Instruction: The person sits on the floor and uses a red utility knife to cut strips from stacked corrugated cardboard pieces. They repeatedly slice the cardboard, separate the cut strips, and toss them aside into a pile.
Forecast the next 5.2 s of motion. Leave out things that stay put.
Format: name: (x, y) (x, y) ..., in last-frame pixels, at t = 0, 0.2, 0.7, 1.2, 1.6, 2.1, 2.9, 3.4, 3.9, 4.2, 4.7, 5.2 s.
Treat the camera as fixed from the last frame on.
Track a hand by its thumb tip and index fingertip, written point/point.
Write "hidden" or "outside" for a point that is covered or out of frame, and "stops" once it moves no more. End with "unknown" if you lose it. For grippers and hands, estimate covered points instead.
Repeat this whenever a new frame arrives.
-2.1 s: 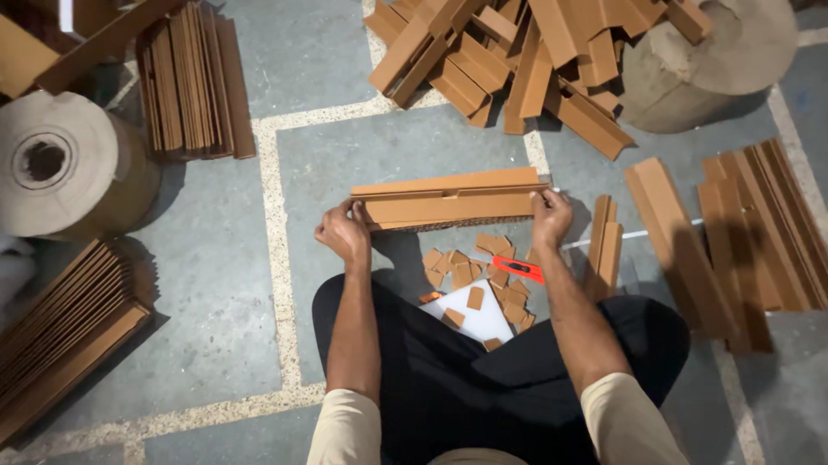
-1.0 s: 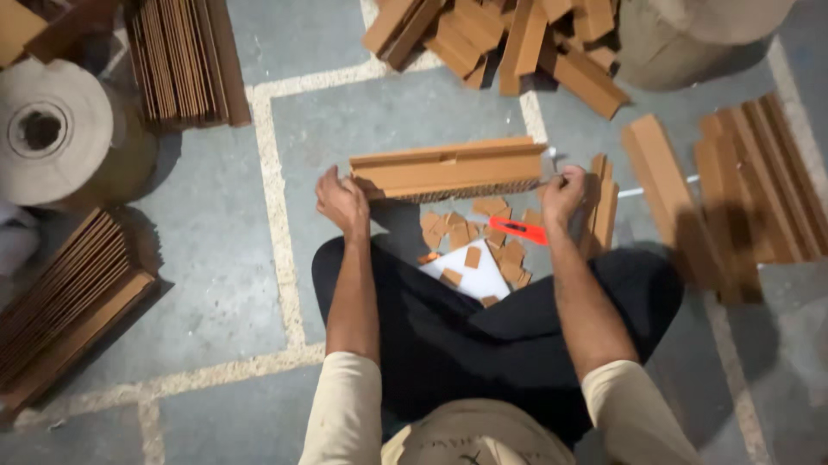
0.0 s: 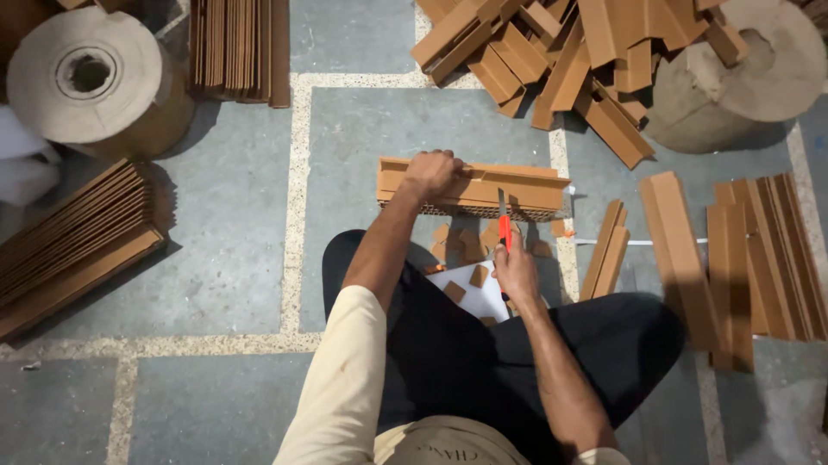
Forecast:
red utility knife: (505, 230) (493, 217) (485, 206) (479, 194) (494, 228) (500, 209) (493, 194) (502, 252) (516, 249) stops
folded brown cardboard strip: (472, 173) (483, 175) (481, 172) (479, 175) (484, 183) (485, 177) (481, 173) (485, 171) (485, 175) (523, 121) (561, 217) (542, 232)
left hand: (454, 171)/(458, 170) (460, 181)/(466, 178) (467, 185)/(468, 176) (463, 184)/(469, 174) (468, 184)/(473, 180) (475, 181)/(479, 176) (486, 177)/(479, 169) (472, 178)/(481, 165) (459, 199)/(472, 177) (446, 192)/(459, 176) (517, 244)/(502, 237) (504, 247)/(500, 244)
right hand: (499, 246)/(504, 235) (487, 231)/(497, 218) (479, 222)/(490, 219) (474, 207)/(486, 207) (490, 237)/(503, 235) (491, 218)/(503, 217) (487, 201)/(498, 202) (501, 262)/(512, 251) (494, 176)/(492, 175) (556, 146)/(553, 138) (533, 229)/(536, 225) (524, 242)/(520, 240)

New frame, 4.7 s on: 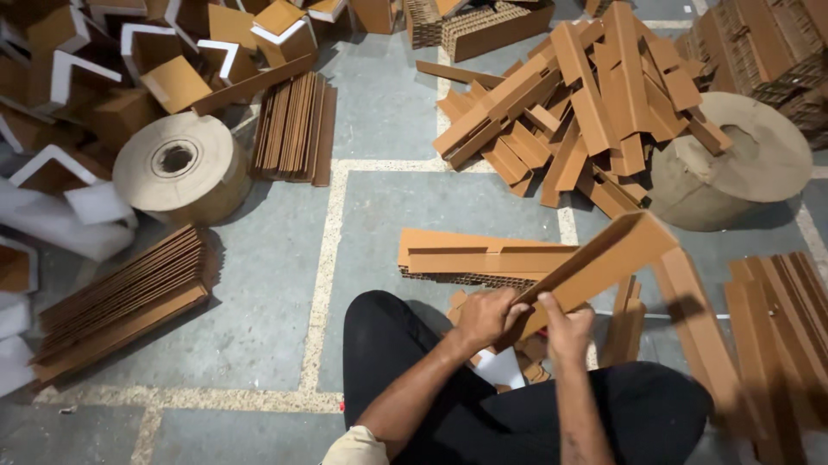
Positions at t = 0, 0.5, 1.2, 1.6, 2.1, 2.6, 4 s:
notched cardboard template strip: (492, 260) (492, 260) (492, 260) (492, 260) (490, 258) (482, 262) (474, 253)
folded brown cardboard strip: (569, 284) (553, 298) (541, 348) (596, 193) hidden hidden hidden
folded brown cardboard strip: (699, 329) (699, 329) (699, 329) (699, 329) (699, 329) (704, 325) (476, 238)
left hand: (528, 308)/(515, 302) (516, 310)/(514, 309) (503, 370)/(514, 353) (596, 170)/(581, 152) (489, 248)/(485, 218) (442, 262)/(441, 248) (406, 236)/(394, 224)
right hand: (545, 296)/(548, 293) (538, 310)/(534, 308) (543, 369)/(542, 367) (542, 339)/(547, 319) (700, 320)/(719, 302) (704, 351)/(738, 329) (538, 256)/(554, 251)

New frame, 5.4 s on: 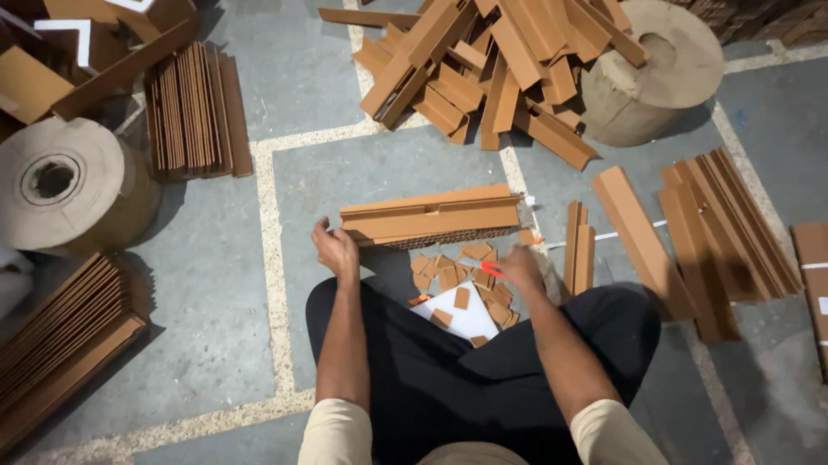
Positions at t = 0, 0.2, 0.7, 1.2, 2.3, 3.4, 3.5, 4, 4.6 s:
red utility knife: (493, 270) (483, 267) (479, 269) (467, 238) (446, 218) (463, 223) (462, 223) (455, 213) (481, 275)
notched cardboard template strip: (432, 220) (429, 222) (435, 223) (450, 218) stops
folded brown cardboard strip: (432, 204) (428, 208) (419, 216) (433, 200) (433, 185) (421, 180) (418, 177) (421, 186) (434, 206)
left hand: (336, 231)/(324, 220) (334, 234)/(322, 222) (392, 228)/(391, 200) (430, 209)/(436, 203) (431, 212)/(434, 203) (443, 203)/(444, 198) (446, 206)/(444, 199) (440, 208)/(444, 197) (435, 219)/(439, 202)
right hand: (502, 256)/(511, 251) (488, 276)/(493, 262) (480, 280)/(483, 256) (467, 256)/(474, 239) (447, 228)/(456, 224) (461, 238)/(472, 237) (460, 238)/(472, 237) (455, 224)/(463, 223) (480, 277)/(487, 262)

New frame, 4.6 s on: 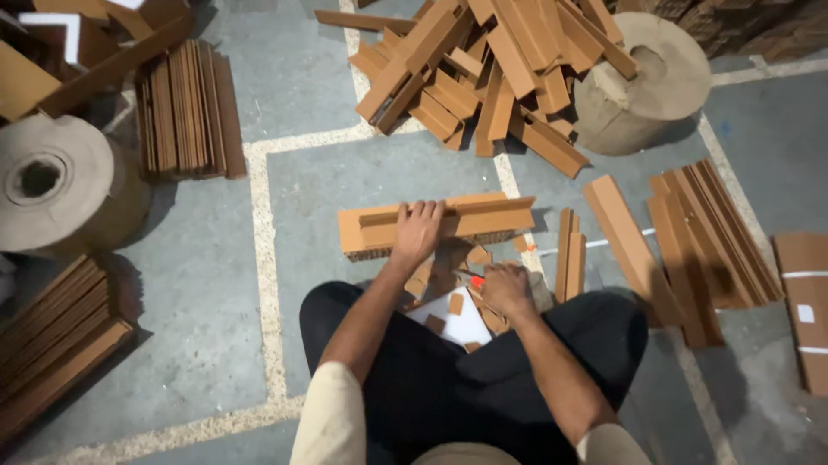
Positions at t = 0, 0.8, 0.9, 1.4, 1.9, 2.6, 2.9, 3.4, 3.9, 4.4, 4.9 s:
red utility knife: (479, 280) (505, 275) stops
notched cardboard template strip: (446, 226) (445, 237) (439, 232) (439, 232) (439, 232) (439, 232) (439, 232) (425, 239) (428, 244) (448, 265) (430, 241)
folded brown cardboard strip: (448, 211) (449, 173) (484, 199) (479, 242) (451, 251) (463, 196) (479, 83) stops
folded brown cardboard strip: (633, 251) (633, 251) (633, 251) (633, 251) (633, 251) (633, 251) (633, 251) (619, 244) (633, 248) (470, 207) (427, 225)
left hand: (434, 224)/(439, 206) (431, 239)/(432, 216) (455, 254)/(446, 221) (469, 279)/(475, 284) (450, 272)/(459, 276) (463, 217)/(461, 206) (518, 127)/(496, 91) (394, 248)/(389, 224) (392, 238)/(395, 234) (396, 257)/(405, 242) (381, 238)/(380, 222)
right hand: (477, 283)/(484, 267) (486, 186)/(484, 174) (496, 213)/(505, 224) (491, 260)/(488, 260) (467, 255)/(464, 259) (648, 273)/(637, 273) (636, 324)/(655, 305) (625, 291)/(654, 276) (634, 292)/(663, 288) (528, 229)/(517, 216) (492, 221)/(491, 209)

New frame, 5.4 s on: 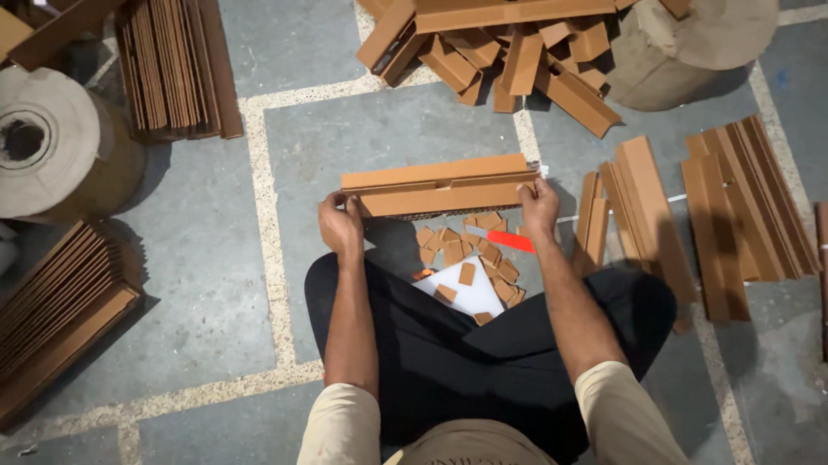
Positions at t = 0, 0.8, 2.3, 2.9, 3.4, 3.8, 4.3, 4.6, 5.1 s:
red utility knife: (510, 240) (510, 240) (463, 199) (457, 183) (487, 207) (478, 196) (471, 177) (480, 199) (482, 232)
notched cardboard template strip: (442, 196) (438, 195) (458, 182) (459, 183) (460, 187) (457, 181) (457, 180) (456, 176) (459, 184)
folded brown cardboard strip: (442, 181) (438, 180) (459, 166) (460, 167) (461, 170) (459, 166) (459, 163) (459, 161) (460, 170)
left hand: (352, 199)/(342, 196) (344, 199)/(340, 196) (443, 179)/(442, 172) (442, 178)/(445, 170) (448, 177)/(450, 171) (453, 173)/(455, 166) (455, 175)/(457, 169) (455, 182)/(456, 166) (438, 196)/(446, 165)
right hand: (522, 186)/(523, 178) (527, 186)/(534, 174) (460, 215)/(471, 203) (458, 192)/(468, 188) (483, 222)/(495, 218) (475, 211)/(488, 207) (469, 191)/(477, 186) (478, 214)/(486, 206) (484, 214)/(484, 206)

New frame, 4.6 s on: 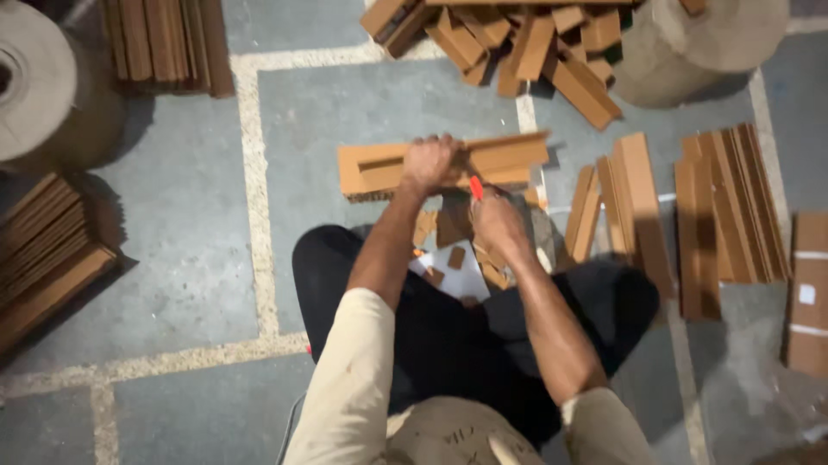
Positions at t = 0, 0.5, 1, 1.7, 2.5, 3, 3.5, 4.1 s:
red utility knife: (476, 189) (476, 224) (503, 234) stops
notched cardboard template strip: (453, 163) (458, 173) (449, 177) (468, 186) (468, 186) (468, 186) (468, 186) (474, 185)
folded brown cardboard strip: (458, 147) (461, 158) (443, 101) (520, 187) (510, 225) (467, 160) hidden hidden
left hand: (452, 169)/(454, 152) (434, 183)/(447, 151) (434, 178)/(443, 161) (502, 212)/(515, 208) (480, 235)/(472, 223) (454, 184)/(453, 166) (421, 202)/(406, 173) (426, 198)/(420, 174)
right hand: (473, 205)/(480, 197) (479, 206)/(480, 197) (485, 112)/(480, 104) (519, 208)/(519, 203) (502, 238)/(504, 237) (463, 241)/(469, 216) (650, 76)/(661, 69) (645, 262)/(674, 255)

